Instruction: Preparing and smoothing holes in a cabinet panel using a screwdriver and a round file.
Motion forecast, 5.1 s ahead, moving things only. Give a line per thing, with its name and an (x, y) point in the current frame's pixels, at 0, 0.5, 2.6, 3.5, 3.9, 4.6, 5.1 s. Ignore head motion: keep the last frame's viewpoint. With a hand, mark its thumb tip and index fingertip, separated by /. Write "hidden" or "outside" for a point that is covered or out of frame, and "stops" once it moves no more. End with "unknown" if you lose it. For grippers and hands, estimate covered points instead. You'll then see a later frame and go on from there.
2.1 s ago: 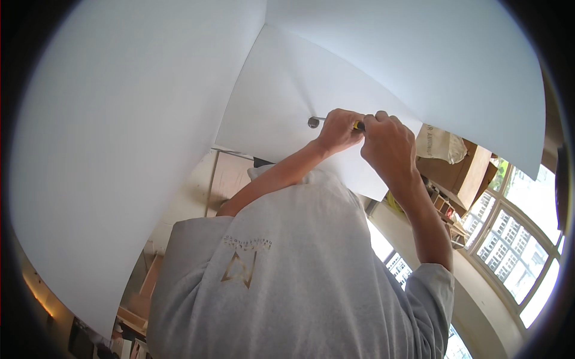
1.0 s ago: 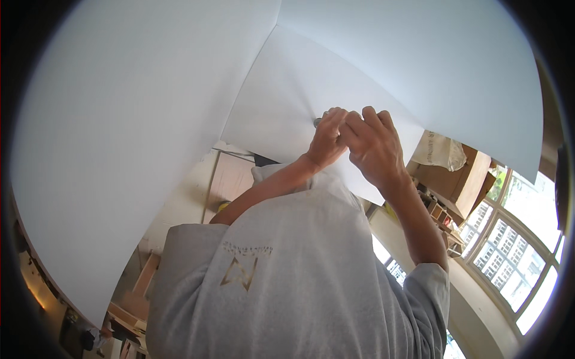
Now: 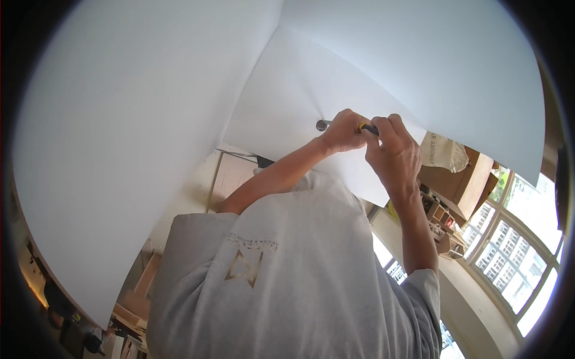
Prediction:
file with black and yellow handle: (359, 127) (347, 124) (431, 169) (422, 199) (418, 189) (361, 160) (346, 158)
left hand: (363, 133)/(362, 134) (354, 131)/(352, 123) (309, 118)/(313, 96) (270, 154)/(261, 154) (253, 179)/(260, 171) (357, 164)/(359, 156) (351, 164)/(342, 156)
right hand: (374, 133)/(374, 127) (364, 136)/(356, 123) (441, 184)/(454, 188) (431, 201)/(438, 206) (425, 191)/(426, 193) (372, 164)/(378, 166) (351, 172)/(355, 168)

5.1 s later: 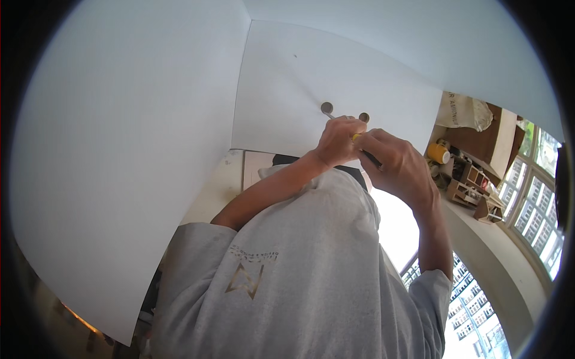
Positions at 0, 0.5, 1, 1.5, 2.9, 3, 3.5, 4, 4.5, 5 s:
file with black and yellow handle: (357, 138) (350, 129) (331, 105) (316, 108) (310, 133) (310, 132) (307, 132) (308, 132) (305, 132) (308, 126)
left hand: (366, 143)/(353, 136) (358, 132)/(353, 129) (332, 124)/(339, 71) (326, 108)/(311, 77) (331, 121)/(329, 116) (330, 121)/(329, 117) (320, 124)/(320, 118) (323, 125)/(325, 122) (326, 126)/(327, 123) (335, 119)/(339, 120)
right hand: (363, 154)/(365, 149) (354, 136)/(355, 130) (333, 118)/(330, 108) (333, 110)/(329, 96) (309, 115)/(307, 126) (309, 115)/(307, 126) (308, 114)/(306, 127) (307, 113)/(305, 125) (306, 112)/(303, 122) (310, 104)/(304, 116)

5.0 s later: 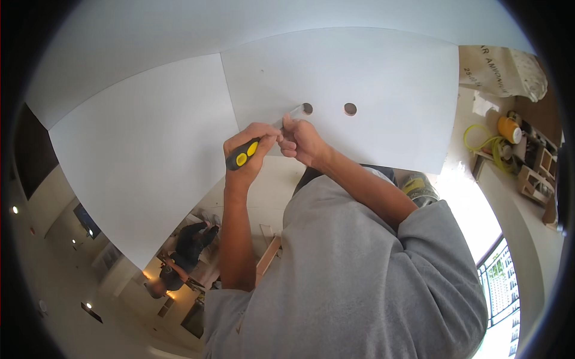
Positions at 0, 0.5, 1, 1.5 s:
left hand: (273, 133)/(279, 132) (278, 138)/(280, 133) (270, 129)/(270, 124) (267, 135)/(267, 130)
right hand: (286, 110)/(278, 125) (286, 114)/(281, 128) (286, 118)/(281, 130) (286, 122)/(284, 135)

